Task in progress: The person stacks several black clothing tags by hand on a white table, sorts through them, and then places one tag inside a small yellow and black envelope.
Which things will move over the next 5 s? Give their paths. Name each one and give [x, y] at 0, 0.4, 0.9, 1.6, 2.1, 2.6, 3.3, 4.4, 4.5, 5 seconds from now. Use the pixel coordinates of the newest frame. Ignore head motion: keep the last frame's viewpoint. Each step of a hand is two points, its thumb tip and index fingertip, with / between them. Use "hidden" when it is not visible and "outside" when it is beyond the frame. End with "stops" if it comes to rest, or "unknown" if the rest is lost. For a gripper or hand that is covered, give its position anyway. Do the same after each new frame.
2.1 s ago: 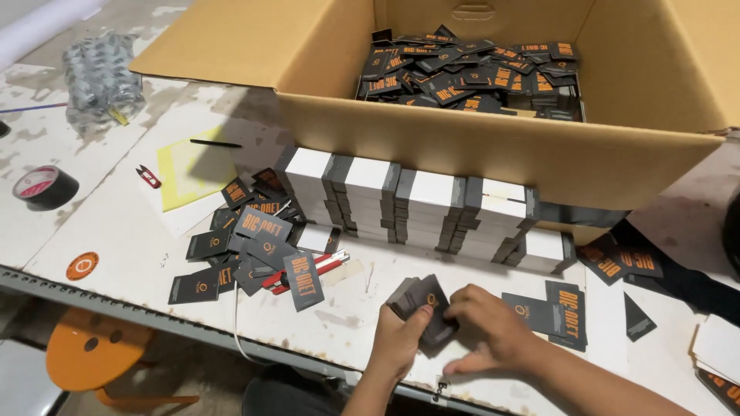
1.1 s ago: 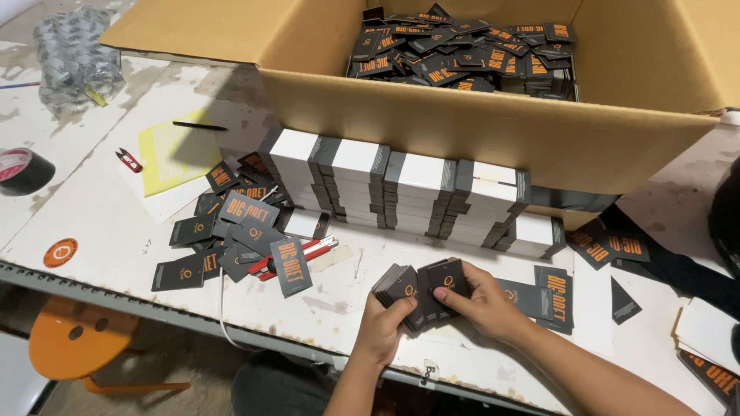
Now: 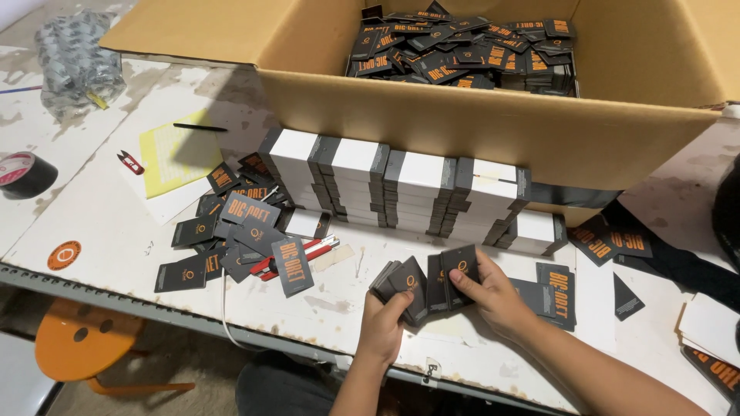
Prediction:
left hand: [410, 293]/[414, 279] [427, 291]/[422, 279] [430, 288]/[428, 282] [404, 287]/[411, 284] [406, 295]/[406, 279] [425, 286]/[421, 278] [401, 295]/[413, 275] [423, 282]/[415, 285] [407, 309]/[411, 296] [413, 287]/[397, 320]
right hand: [452, 273]/[447, 269] [444, 281]/[438, 274] [444, 285]/[435, 276] [454, 273]/[450, 265] [451, 274]/[444, 260] stops

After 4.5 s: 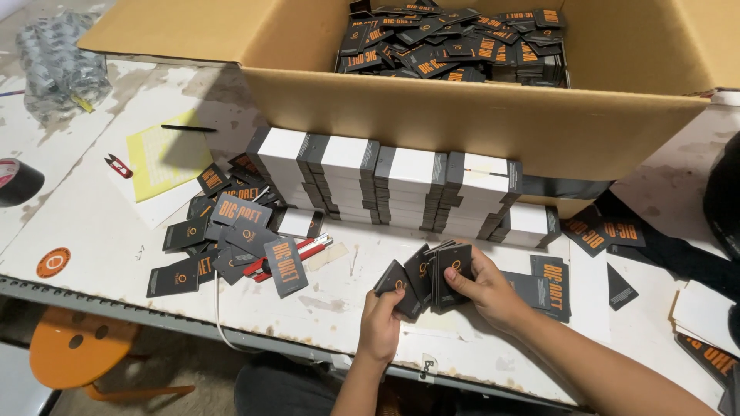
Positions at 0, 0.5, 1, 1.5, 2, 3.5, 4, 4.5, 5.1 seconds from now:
stack of black clothing tags: [430, 281] [432, 283] [432, 283] [438, 279] [434, 300] [423, 302] [422, 308] [421, 305] [418, 300]
left hand: [402, 306]/[406, 293] [407, 284]/[392, 318] [423, 283]/[414, 305] [384, 279]/[404, 260] [391, 314]/[393, 264] [381, 283]/[400, 274] [368, 290]/[401, 270] [393, 307]/[396, 298] [385, 302]/[394, 292]
right hand: [448, 271]/[438, 254] [447, 276]/[438, 259] [445, 281]/[436, 274] [450, 279]/[440, 258] [463, 311]/[430, 281] [426, 315]/[428, 287] [433, 320]/[422, 289] [432, 312]/[415, 277] [429, 308]/[426, 298]

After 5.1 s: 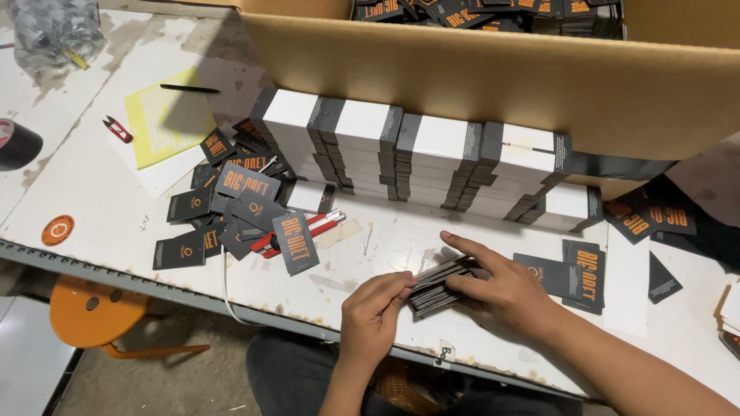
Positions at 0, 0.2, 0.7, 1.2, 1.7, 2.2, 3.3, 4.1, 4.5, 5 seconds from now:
stack of black clothing tags: [439, 288] [437, 279] [432, 279] [431, 275] [432, 282] [447, 283] [452, 272] [437, 266] [441, 262] [457, 263]
black tag with orange ring logo: hidden hidden hidden hidden hidden hidden [391, 308] [328, 255] [268, 202] [278, 204]
left hand: [403, 289]/[414, 279] [401, 285]/[411, 273] [401, 284]/[409, 271] [402, 285]/[406, 269] [407, 287]/[406, 269] [405, 287]/[407, 270] [376, 328]/[372, 330] [305, 276]/[294, 267] [245, 212]/[222, 201] [433, 252]/[428, 228]
right hand: [451, 296]/[448, 286] [445, 295]/[449, 277] [455, 287]/[441, 273] [442, 293]/[439, 272] [448, 299]/[448, 287] [474, 277]/[455, 275] [484, 270]/[464, 261] [455, 285]/[445, 261] [454, 279]/[444, 261] [454, 284]/[456, 234]

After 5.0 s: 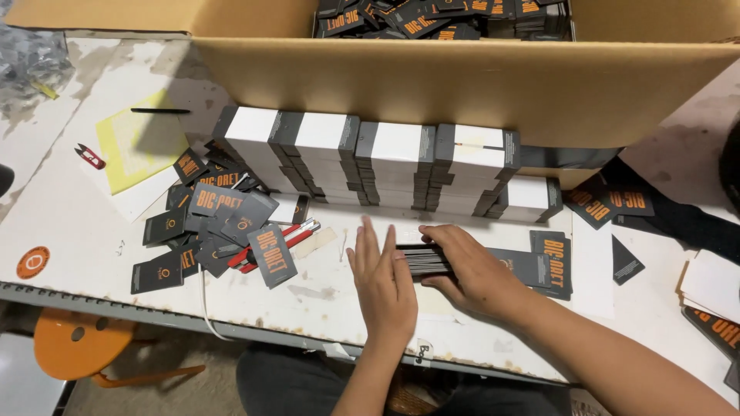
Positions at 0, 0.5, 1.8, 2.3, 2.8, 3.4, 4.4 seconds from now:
stack of black clothing tags: [423, 260] [436, 265] [416, 281] stops
black tag with orange ring logo: [519, 267] [519, 267] [519, 267] [519, 267] [503, 275] [506, 283] [484, 296]
left hand: [397, 251]/[394, 228] [406, 247]/[404, 223] [414, 295]/[410, 268] [420, 294]/[411, 270] [416, 293]/[411, 270] [407, 292]/[407, 270] [408, 281]/[411, 265]
right hand: [423, 280]/[420, 232] [430, 287]/[431, 239] [419, 305]/[424, 270] [424, 288]/[420, 272] [422, 318]/[411, 250] [425, 285]/[410, 268] [434, 247]/[420, 247]

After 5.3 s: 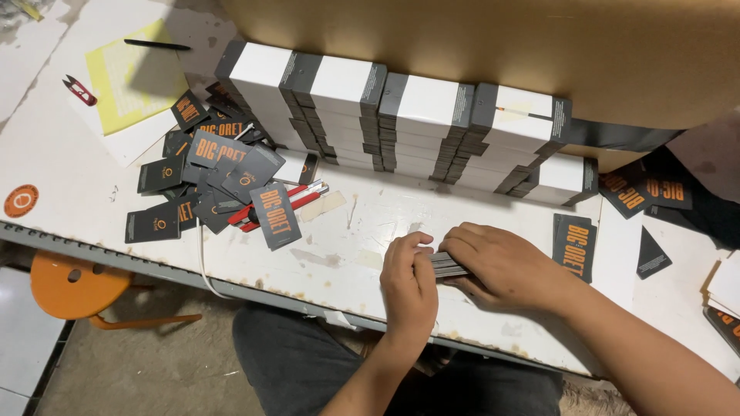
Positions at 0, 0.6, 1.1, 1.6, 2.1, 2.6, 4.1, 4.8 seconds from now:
stack of black clothing tags: [449, 265] [432, 272] [437, 270] [433, 272] [453, 292] [447, 271] [441, 281] [438, 280]
left hand: [415, 255]/[430, 243] [432, 282]/[431, 255] [427, 279]/[430, 260] [428, 279]/[429, 260] [479, 312]/[438, 278] [450, 268]/[468, 245] [447, 279]/[443, 259] [445, 275]/[443, 259]
right hand: [452, 281]/[445, 258] [440, 279]/[444, 267] [466, 298]/[443, 257] [432, 291]/[432, 262] [459, 295]/[444, 272] [442, 312]/[445, 228] [443, 338]/[434, 233] [440, 333]/[431, 233]

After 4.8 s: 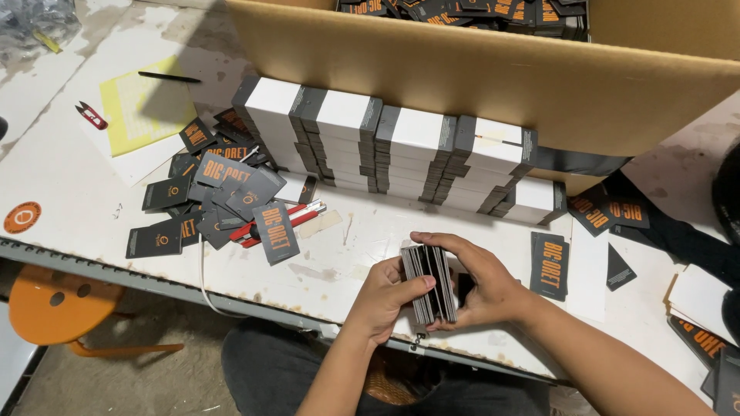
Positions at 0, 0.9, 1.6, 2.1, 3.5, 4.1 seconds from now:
stack of black clothing tags: [429, 284] [426, 284] [426, 286] [411, 289] [382, 285] [391, 281]
small bunch of black tags: hidden hidden hidden [475, 265] [527, 245] [591, 308]
left hand: [435, 281]/[432, 268] [433, 282]/[439, 269] [435, 284]/[435, 267] [417, 279]/[429, 260] [393, 261]/[386, 241] [397, 261]/[395, 236]
right hand: [432, 332]/[422, 240] [431, 334]/[420, 239] [428, 333]/[417, 243] [457, 287]/[440, 267] [517, 254]/[519, 248] [548, 312]/[563, 277]

